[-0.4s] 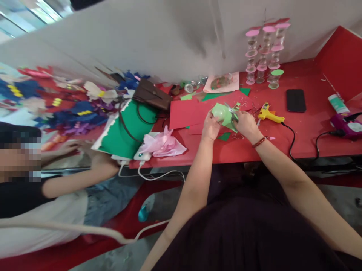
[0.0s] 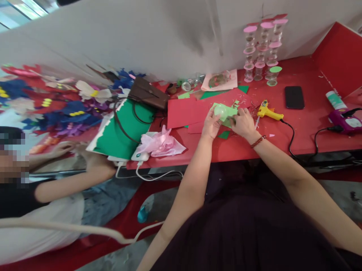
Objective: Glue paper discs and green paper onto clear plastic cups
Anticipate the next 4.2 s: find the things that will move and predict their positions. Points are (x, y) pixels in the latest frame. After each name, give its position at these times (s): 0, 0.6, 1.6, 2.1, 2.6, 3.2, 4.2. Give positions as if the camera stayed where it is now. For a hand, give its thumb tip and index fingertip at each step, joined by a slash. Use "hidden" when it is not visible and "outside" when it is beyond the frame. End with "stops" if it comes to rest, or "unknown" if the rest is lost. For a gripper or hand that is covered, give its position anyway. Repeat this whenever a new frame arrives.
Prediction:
clear plastic cup with green paper disc: (221, 112) (227, 115) (231, 113) (226, 114) (226, 115) (214, 114) (208, 113)
left hand: (220, 114)/(216, 109) (229, 118)/(224, 111) (227, 113)/(224, 109) (226, 117)/(221, 109) (227, 118)/(223, 108) (214, 109)/(210, 110) (202, 109)/(202, 109)
right hand: (231, 119)/(231, 119) (234, 114)/(234, 116) (236, 110)/(236, 112) (232, 116)/(232, 117) (230, 118)/(232, 118) (237, 121)/(235, 117) unknown

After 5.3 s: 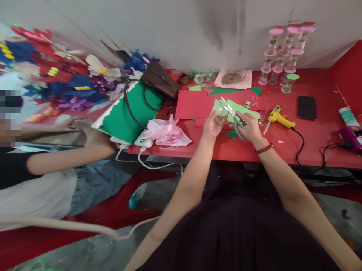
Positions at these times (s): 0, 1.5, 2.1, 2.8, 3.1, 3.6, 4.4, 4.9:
scissors with gray-green handles: (234, 118) (236, 118) (241, 112) (235, 117) (235, 119) stops
left hand: (217, 107)/(217, 108) (221, 111)/(218, 111) (221, 110)/(220, 108) (223, 110)/(221, 110) (220, 107)/(219, 109) (216, 105)/(218, 110) (206, 102)/(216, 107) (206, 103)/(213, 105)
right hand: (232, 122)/(233, 114) (231, 124)/(234, 115) (233, 119)/(238, 113) (231, 123)/(235, 115) (231, 124)/(234, 117) (232, 125)/(233, 120) stops

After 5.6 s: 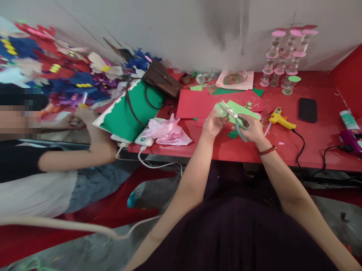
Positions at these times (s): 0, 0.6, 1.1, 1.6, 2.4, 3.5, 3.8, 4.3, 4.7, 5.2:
left hand: (217, 107)/(220, 108) (218, 108)/(220, 109) (217, 106)/(219, 108) (214, 104)/(218, 107) (222, 107)/(221, 109) (215, 105)/(218, 107) (212, 104)/(217, 106) (210, 108)/(218, 105) (213, 108)/(218, 106) (210, 107)/(212, 104)
right hand: (231, 127)/(235, 116) (232, 127)/(233, 118) (232, 127)/(233, 119) (232, 128)/(234, 121) (233, 125)/(237, 117) (231, 127)/(234, 124) (232, 125)/(236, 118) stops

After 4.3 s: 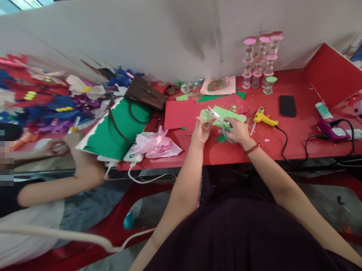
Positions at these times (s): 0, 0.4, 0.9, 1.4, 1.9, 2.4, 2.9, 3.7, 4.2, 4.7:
left hand: (197, 115)/(204, 112) (200, 115)/(204, 113) (196, 115)/(198, 111) (196, 113)/(198, 111) (194, 115)/(196, 109) (201, 116)/(203, 113) (203, 117)/(203, 114) (198, 115)/(201, 114) (199, 117)/(200, 113) (203, 119)/(202, 116)

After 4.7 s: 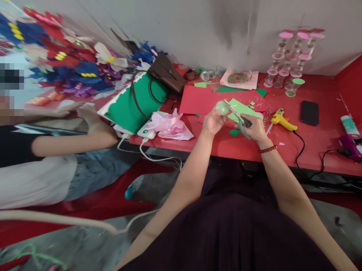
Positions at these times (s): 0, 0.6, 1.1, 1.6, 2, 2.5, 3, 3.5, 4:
clear plastic cup with green paper disc: (222, 108) (220, 110) (220, 109) (226, 113) (225, 110) (241, 109) (244, 111) (243, 117) (241, 118)
scissors with gray-green handles: (240, 120) (242, 119) (244, 117) (243, 116) (243, 114) (242, 124) (244, 127) stops
left hand: (220, 110)/(220, 107) (216, 107)/(218, 107) (215, 107)/(217, 106) (226, 114)/(226, 106) (221, 106)/(222, 104) (242, 107)/(239, 104) (244, 118)/(243, 103) (246, 115)/(245, 116) (241, 112)/(242, 110)

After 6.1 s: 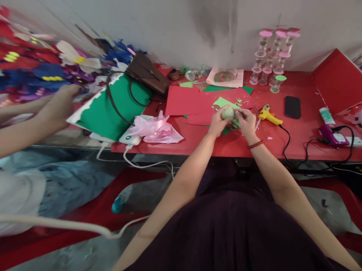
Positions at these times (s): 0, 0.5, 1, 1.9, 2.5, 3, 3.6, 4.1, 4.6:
clear plastic cup with green paper disc: (228, 114) (210, 106) (208, 108) (207, 109) (207, 110) (207, 111) (208, 110) (207, 109) (205, 107)
scissors with gray-green handles: (233, 125) (229, 115) (228, 117) (226, 119) stops
left hand: (235, 118)/(231, 105) (205, 100)/(205, 94) (208, 105)/(204, 99) (207, 105)/(203, 95) (208, 106)/(205, 99) (208, 107)/(205, 101) (206, 105)/(205, 98) (207, 105)/(204, 97) (209, 106)/(202, 97)
right hand: (236, 111)/(232, 110) (234, 120)/(236, 112) (228, 122)/(228, 113) (229, 124)/(228, 115) (226, 127)/(227, 118) (230, 125)/(229, 118) (227, 124)/(229, 116) (227, 125)/(228, 117) (227, 125)/(228, 118)

